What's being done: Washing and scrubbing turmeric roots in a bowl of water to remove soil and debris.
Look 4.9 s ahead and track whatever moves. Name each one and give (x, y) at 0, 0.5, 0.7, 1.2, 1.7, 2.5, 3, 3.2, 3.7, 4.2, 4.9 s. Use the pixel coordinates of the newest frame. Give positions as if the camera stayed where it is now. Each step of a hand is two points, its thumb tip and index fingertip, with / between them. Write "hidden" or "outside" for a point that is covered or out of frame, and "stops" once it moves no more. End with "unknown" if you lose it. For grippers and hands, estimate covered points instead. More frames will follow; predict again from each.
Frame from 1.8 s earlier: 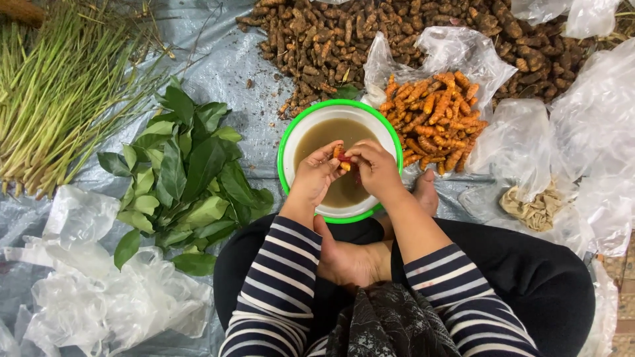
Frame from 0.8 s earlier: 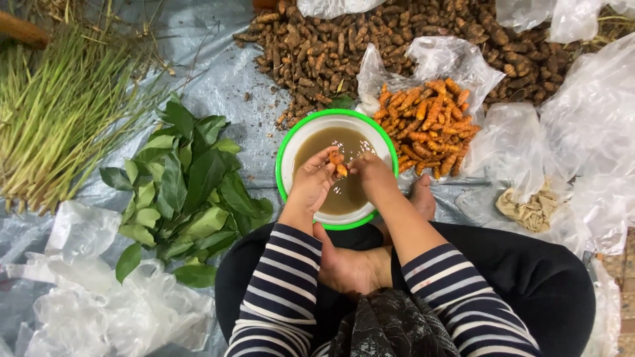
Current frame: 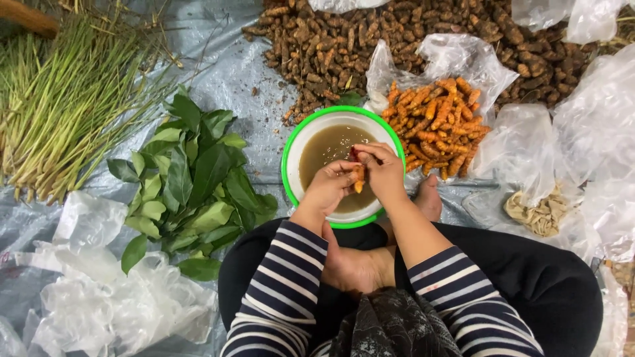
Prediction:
knobby orange turmeric root: (358, 178) (356, 171) (342, 159) (342, 159) (333, 154) (340, 159) (342, 165) (343, 167) (341, 161) (341, 161) (343, 167)
red mesh scrubber: (354, 155) (363, 154) (347, 157) (343, 156) (357, 165) (356, 166) (357, 166) (356, 173) (359, 167) (366, 158) (348, 163)
left hand: (357, 174)/(357, 165) (337, 158)/(336, 147) (333, 157)/(333, 146) (338, 159)/(341, 148) (338, 157)/(338, 146) (328, 157)/(326, 153) (337, 160)/(338, 152) (339, 161)/(337, 153) (333, 156)/(335, 149) (333, 155)/(336, 151) (335, 159)/(339, 157)
right hand: (359, 154)/(357, 146) (362, 154)/(360, 147) (359, 157)/(357, 152) (340, 166)/(339, 159) (353, 156)/(350, 152) (345, 163)/(348, 158) (347, 167)/(350, 158) (350, 172)/(352, 163) (352, 169)/(355, 155) (355, 161)/(357, 143) (349, 163)/(350, 160)

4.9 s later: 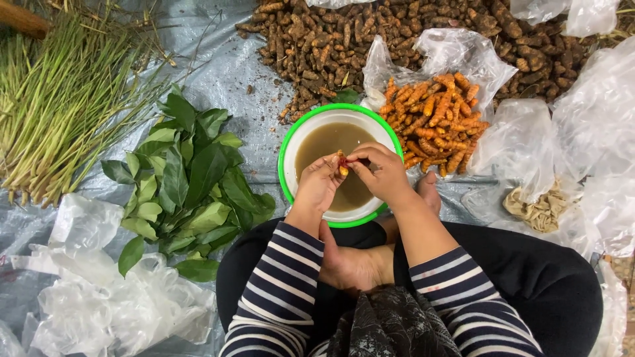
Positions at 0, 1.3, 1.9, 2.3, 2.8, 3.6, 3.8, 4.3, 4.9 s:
knobby orange turmeric root: (342, 166) (348, 164) (341, 161) (341, 160) (333, 154) (349, 169) (342, 164) (338, 154) (345, 158)
left hand: (335, 157)/(339, 155) (344, 154)/(344, 154) (333, 153)/(336, 152) (330, 154)/(333, 149) (323, 149)/(329, 136) (347, 165)/(341, 157) (338, 159)/(337, 148) (345, 163)/(338, 145) (349, 168)/(348, 149)
right hand: (349, 162)/(350, 158) (358, 162)/(352, 157) (357, 163)/(351, 159) (352, 169)/(348, 164) (352, 174)/(351, 173) (354, 154)/(347, 152) (356, 146)/(356, 152) (348, 155)/(346, 149) (353, 155)/(354, 149)

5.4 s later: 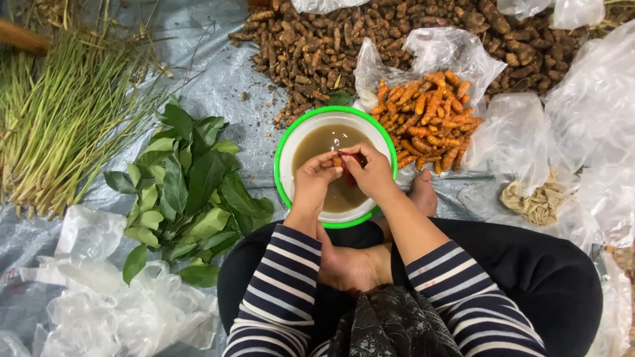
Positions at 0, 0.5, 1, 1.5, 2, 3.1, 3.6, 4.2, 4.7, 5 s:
knobby orange turmeric root: (337, 162) (319, 152) (330, 156) (334, 163) (333, 156) (340, 163) (332, 158) (335, 158) (331, 160) (331, 164)
red mesh scrubber: (353, 166) (348, 173) (352, 161) (345, 160) hidden (343, 155) (348, 158) (353, 162) (345, 171) (351, 162)
left hand: (342, 170)/(336, 153) (318, 155)/(311, 142) (329, 159)/(329, 147) (332, 164)/(336, 161) (325, 159)/(327, 149) (337, 164)/(335, 155) (322, 156)/(328, 145) (327, 161)/(328, 151) stops
right hand: (346, 158)/(343, 153) (350, 171)/(348, 167) (346, 159)/(349, 146) (339, 161)/(341, 152) (348, 177)/(346, 172) (348, 155)/(341, 146) (348, 170)/(347, 166) (352, 152)/(353, 149) (343, 156)/(345, 155) (351, 152)/(353, 154)

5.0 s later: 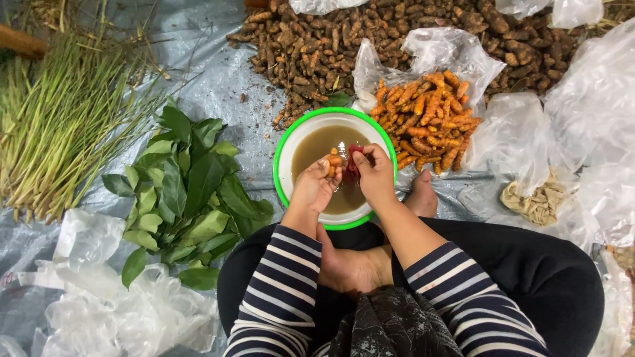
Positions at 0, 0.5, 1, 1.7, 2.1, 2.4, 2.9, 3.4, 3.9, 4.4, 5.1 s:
knobby orange turmeric root: (333, 163) (336, 165) (331, 154) (324, 173) (324, 161) (334, 153) (402, 109) hidden hidden hidden hidden
red mesh scrubber: (354, 161) (351, 164) (361, 157) (346, 181) (345, 181) (345, 182) (347, 175) (350, 167) (358, 158) (362, 165) (351, 180)
left hand: (325, 160)/(331, 154) (328, 161)/(332, 161) (340, 162)/(327, 139) (327, 179)/(326, 176) (328, 170)/(325, 162) (335, 164)/(330, 149) (398, 115)/(385, 99) (324, 179)/(325, 166) (329, 172)/(320, 156) (329, 188)/(323, 166) (329, 181)/(324, 176)
right hand: (354, 151)/(356, 153) (352, 153)/(353, 153) (362, 145)/(361, 142) (353, 184)/(348, 179) (355, 186)/(353, 181) (349, 188)/(349, 182) (344, 182)/(347, 183) (354, 164)/(352, 163) (342, 167)/(348, 147) (365, 156)/(377, 155) (354, 185)/(355, 180)

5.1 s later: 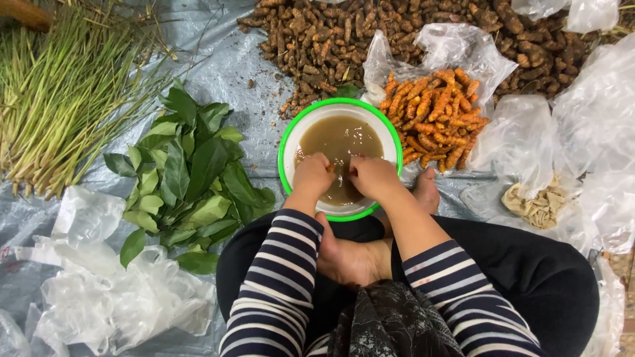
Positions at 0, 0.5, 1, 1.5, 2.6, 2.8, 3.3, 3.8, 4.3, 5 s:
red mesh scrubber: (352, 173) (354, 151) (352, 157) (352, 158) (351, 149) (346, 146) (344, 141) (354, 153) stops
slender orange turmeric root: (329, 168) (327, 150) (341, 167) (346, 170) (348, 164) (329, 160) (333, 149) (333, 145) (349, 157) (342, 149)
left hand: (330, 172)/(326, 168) (325, 151)/(331, 139) (344, 165)/(346, 155) (339, 160)/(345, 154) (348, 173)/(344, 160) (327, 173)/(322, 164) (342, 155)/(337, 147) (324, 139)/(322, 139) (351, 169)/(349, 150) (346, 162)/(341, 147)
right hand: (355, 178)/(356, 172) (361, 154)/(359, 145) (352, 154)/(354, 145) (355, 159)/(355, 154) (350, 150)/(351, 147) (350, 159)/(350, 155) (350, 149)/(349, 142) (359, 143)/(358, 145) (353, 148)/(361, 144) (352, 153)/(356, 146)

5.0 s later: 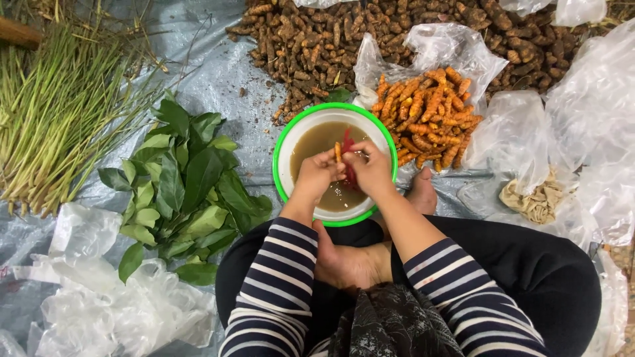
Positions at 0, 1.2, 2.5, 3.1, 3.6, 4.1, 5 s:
red mesh scrubber: (348, 157) (352, 156) (353, 159) (338, 157) (344, 172) (342, 157) (355, 155)
slender orange turmeric root: (337, 153) (330, 150) (338, 153) (326, 149) (328, 163) (346, 170) (350, 164)
left hand: (342, 165)/(336, 151) (328, 151)/(332, 143) (337, 153)/(337, 147) (325, 150)/(329, 146) (328, 170)/(330, 155) (345, 172)/(345, 160) (345, 175)/(347, 158)
right hand: (347, 156)/(351, 150) (351, 149)/(354, 146) (358, 146)/(354, 141) (344, 158)/(342, 157) (347, 174)/(343, 166) (345, 155)/(342, 149) (360, 146)/(359, 143)

